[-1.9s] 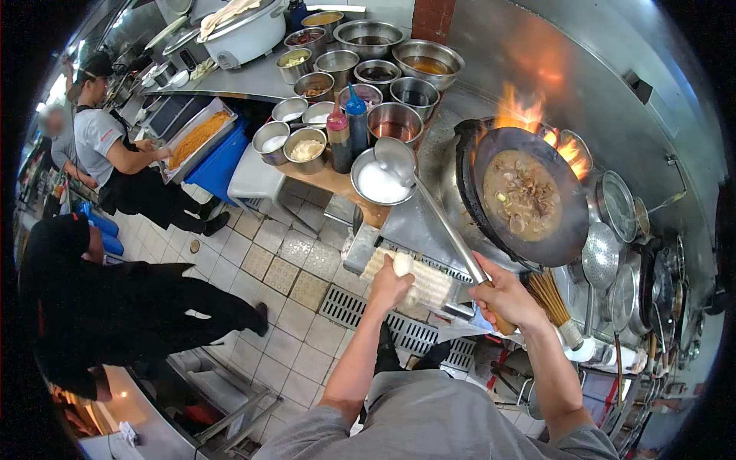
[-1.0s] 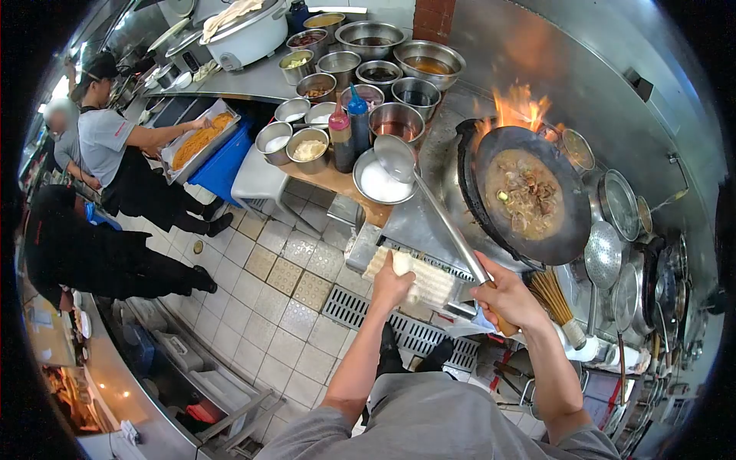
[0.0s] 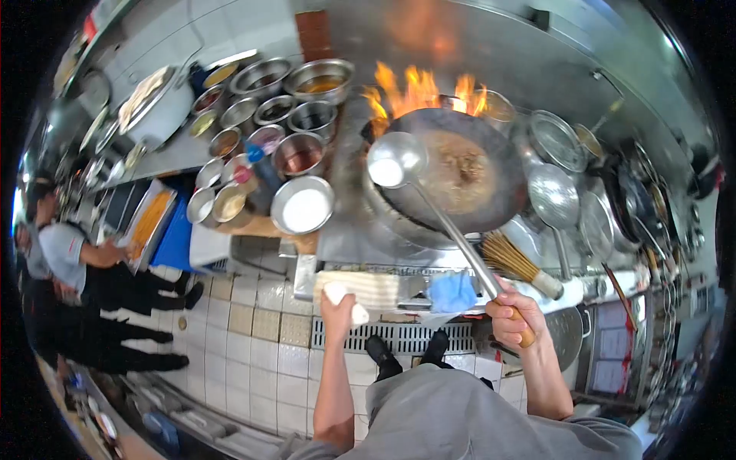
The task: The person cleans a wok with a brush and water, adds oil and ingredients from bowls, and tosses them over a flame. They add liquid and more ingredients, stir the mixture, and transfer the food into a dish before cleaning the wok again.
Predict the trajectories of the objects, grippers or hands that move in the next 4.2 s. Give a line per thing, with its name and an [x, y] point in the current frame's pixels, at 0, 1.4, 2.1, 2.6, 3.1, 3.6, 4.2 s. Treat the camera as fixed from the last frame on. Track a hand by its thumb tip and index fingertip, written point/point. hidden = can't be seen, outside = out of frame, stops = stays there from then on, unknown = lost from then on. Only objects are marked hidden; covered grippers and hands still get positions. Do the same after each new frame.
black wok: [454, 170] [458, 192] [463, 195] [464, 206] [467, 189] [474, 200] [470, 189]
long steel ladle with wooden grip: [443, 221] [529, 246] [531, 259] [520, 235] [526, 253] [531, 266] [535, 241]
wadded white cloth: [344, 300] [456, 268] [457, 262] [448, 301] [456, 259] [461, 269] [449, 255]
stir-fried clams: [463, 171] [440, 193] [446, 200] [459, 163] [451, 179] [456, 178] [455, 184]
left hand: [351, 295]/[343, 286] [451, 251]/[456, 249] [451, 249]/[456, 250] [450, 290]/[451, 288] [453, 245]/[458, 246] [455, 253]/[461, 256] [445, 243]/[451, 245]
right hand: [505, 294]/[489, 273] [560, 325]/[564, 287] [571, 330]/[569, 295] [552, 306]/[553, 272] [562, 316]/[560, 284] [576, 334]/[571, 301] [571, 312]/[570, 279]

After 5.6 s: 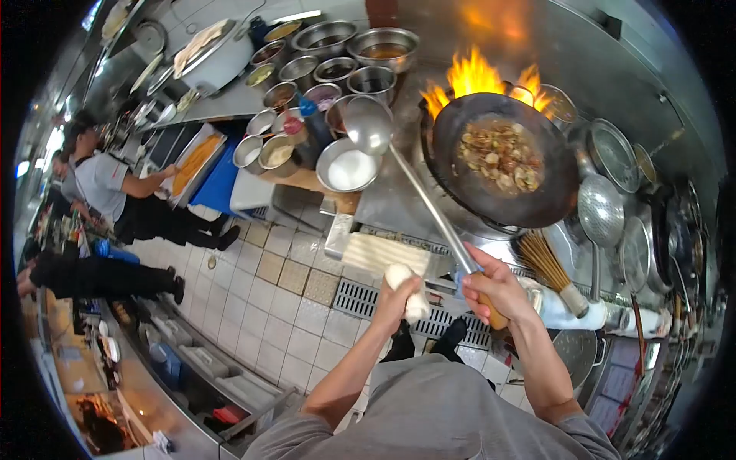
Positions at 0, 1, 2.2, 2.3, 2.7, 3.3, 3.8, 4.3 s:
black wok: [504, 160] [504, 160] [514, 174] [514, 175] [517, 186] [514, 170] [501, 157] [501, 157]
long steel ladle with wooden grip: [425, 200] [415, 199] [553, 255] [554, 244] [559, 264] [571, 224] [424, 211] [389, 204]
wadded white cloth: [406, 287] [382, 295] [488, 240] [487, 246] [485, 255] [484, 236] [434, 263] [400, 310]
stir-fried clams: [501, 155] [501, 155] [517, 168] [516, 168] [521, 183] [510, 176] [498, 156] [498, 156]
left hand: [416, 278]/[409, 272] [390, 283]/[387, 280] [489, 224]/[492, 227] [488, 231]/[490, 233] [484, 238]/[489, 241] [488, 223]/[489, 225] [443, 258]/[442, 250] [409, 303]/[406, 293]
right hand: [467, 279]/[462, 242] [483, 264]/[465, 244] [572, 346]/[577, 310] [568, 325]/[576, 291] [586, 358]/[590, 321] [583, 328]/[589, 291] [461, 290]/[455, 252] [416, 264]/[413, 231]

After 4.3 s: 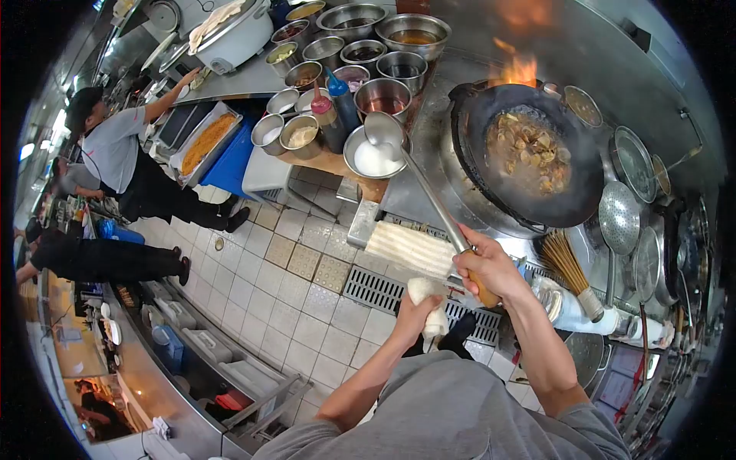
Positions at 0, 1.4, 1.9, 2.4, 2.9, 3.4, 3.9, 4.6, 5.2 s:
black wok: [531, 156] [543, 158] [548, 180] [542, 173] [544, 189] [546, 193] [547, 181] [528, 146] [523, 135]
long steel ladle with wooden grip: [430, 195] [588, 235] [582, 271] [595, 255] [593, 284] [601, 250] [589, 249] [420, 43] [445, 42]
wadded white cloth: [428, 305] [518, 225] [519, 242] [510, 238] [518, 260] [503, 280] [509, 266] [514, 246] [519, 226]
stir-fried clams: [528, 153] [545, 160] [549, 178] [530, 173] [546, 179] [544, 177] [539, 155] [530, 147] [529, 129]
left hand: [438, 298]/[434, 288] [519, 203]/[523, 216] [520, 227]/[524, 228] [510, 221]/[514, 226] [524, 232]/[528, 233] [508, 272]/[507, 269] [513, 257]/[514, 256] [520, 207]/[517, 205] [506, 214]/[506, 222]
right hand: [456, 261]/[452, 225] [573, 305]/[582, 280] [590, 362]/[596, 328] [592, 347]/[602, 313] [604, 373]/[607, 340] [606, 338]/[616, 304] [601, 334]/[608, 300] [423, 72]/[425, 72] [469, 68]/[469, 76]

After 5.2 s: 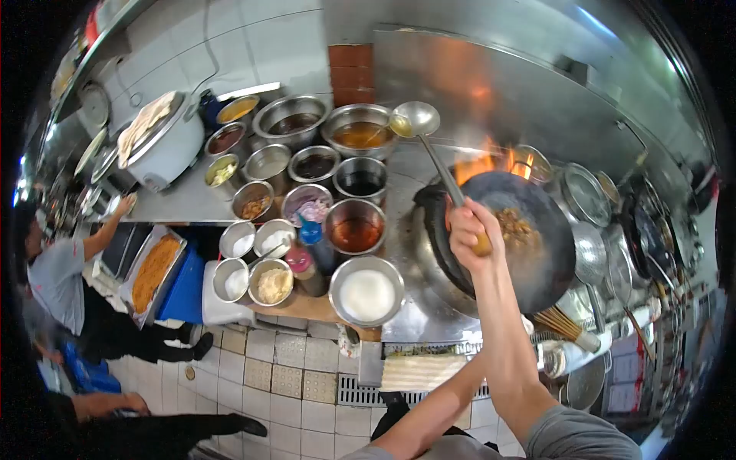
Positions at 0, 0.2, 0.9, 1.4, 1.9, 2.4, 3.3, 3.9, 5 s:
black wok: [512, 242] [509, 241] [536, 282] [528, 288] [531, 273] [535, 277] [537, 270] [554, 288] [544, 457]
long steel ladle with wooden grip: [440, 170] [538, 235] [579, 342] [583, 326] [580, 327] [584, 318] [583, 320] [593, 323] outside
wadded white cloth: [526, 328] [501, 313] [515, 352] [500, 376] [508, 352] [511, 359] [513, 341] [523, 371] [462, 459]
stir-fried clams: [516, 233] [497, 235] [537, 270] [532, 266] [516, 258] [541, 252] [538, 259] [556, 267] [548, 459]
left hand: [512, 321]/[513, 328] [509, 310]/[505, 302] [517, 337]/[518, 336] [504, 368]/[502, 363] [509, 346]/[508, 343] [512, 349]/[511, 344] [513, 329]/[515, 331] [528, 361]/[522, 347] [481, 452]/outside
right hand: [470, 200]/[473, 212] [552, 291]/[547, 275] [595, 418]/[594, 391] [595, 388]/[600, 359] [596, 385]/[596, 358] [602, 367]/[600, 342] [601, 367]/[601, 343] [586, 367]/[585, 348] outside

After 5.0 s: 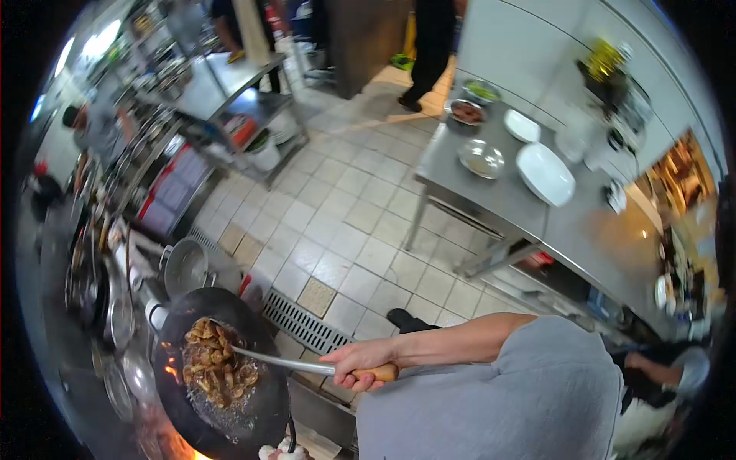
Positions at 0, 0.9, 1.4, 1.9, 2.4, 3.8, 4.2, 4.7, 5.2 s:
black wok: [219, 374] [537, 208] [539, 246] [520, 321] [492, 344] [556, 278] [565, 224] [561, 211] [560, 183]
long steel ladle with wooden grip: [287, 363] [615, 220] [614, 217] [594, 219] [609, 234] [612, 275] [621, 213] [604, 211] [599, 201]
wadded white cloth: [284, 452] [531, 300] [537, 342] [523, 407] [499, 420] [559, 365] [572, 313] [572, 302] [562, 272]
stir-fried clams: [216, 362] [487, 194] [485, 231] [469, 300] [450, 317] [521, 245] [557, 170] [551, 178] [551, 178]
left hand: [268, 444]/[273, 442] [532, 290]/[529, 286] [538, 334]/[535, 332] [522, 399]/[520, 398] [492, 413]/[492, 409] [561, 357]/[555, 355] [573, 303]/[567, 301] [573, 291]/[566, 291] [565, 260]/[554, 253]
right hand: [338, 382]/[315, 366] [636, 263]/[620, 247] [626, 249]/[617, 239] [602, 256]/[595, 235] [613, 287]/[611, 259] [632, 299]/[618, 291] [638, 246]/[622, 230] [621, 254]/[612, 233] [618, 250]/[611, 226]

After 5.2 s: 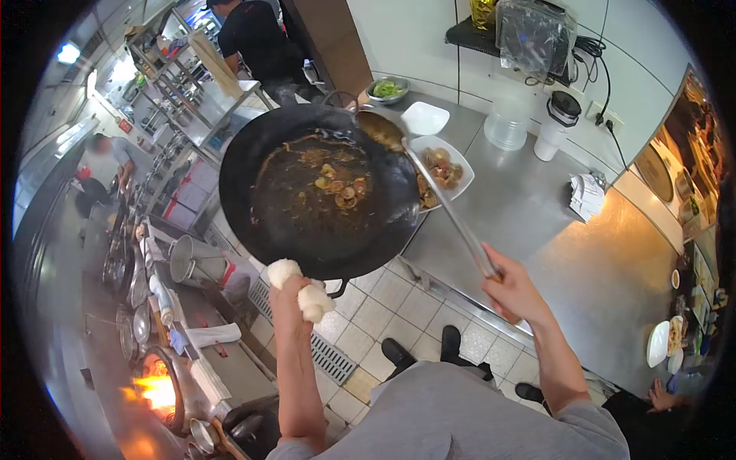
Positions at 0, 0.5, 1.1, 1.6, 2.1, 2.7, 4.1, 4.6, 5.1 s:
black wok: [319, 191] [323, 153] [328, 150] [317, 148] [314, 154] [261, 248] [154, 379] stops
long steel ladle with wooden grip: [444, 205] [450, 202] [485, 209] [431, 180] [499, 203] [320, 252] [124, 357] [119, 340] [114, 322]
wadded white cloth: [301, 291] [298, 240] [313, 235] [296, 252] [311, 245] [248, 342] [171, 370] hidden hidden
left hand: [302, 279]/[296, 269] [301, 229]/[295, 223] [312, 221]/[305, 218] [298, 237]/[293, 231] [308, 232]/[298, 226] [237, 328]/[239, 325] [167, 373]/[171, 373] unknown
right hand: [487, 284]/[484, 244] [508, 266]/[496, 236] [543, 268]/[534, 242] [484, 245]/[474, 213] [561, 259]/[550, 234] [377, 317]/[389, 319] [136, 353]/[135, 351] unknown

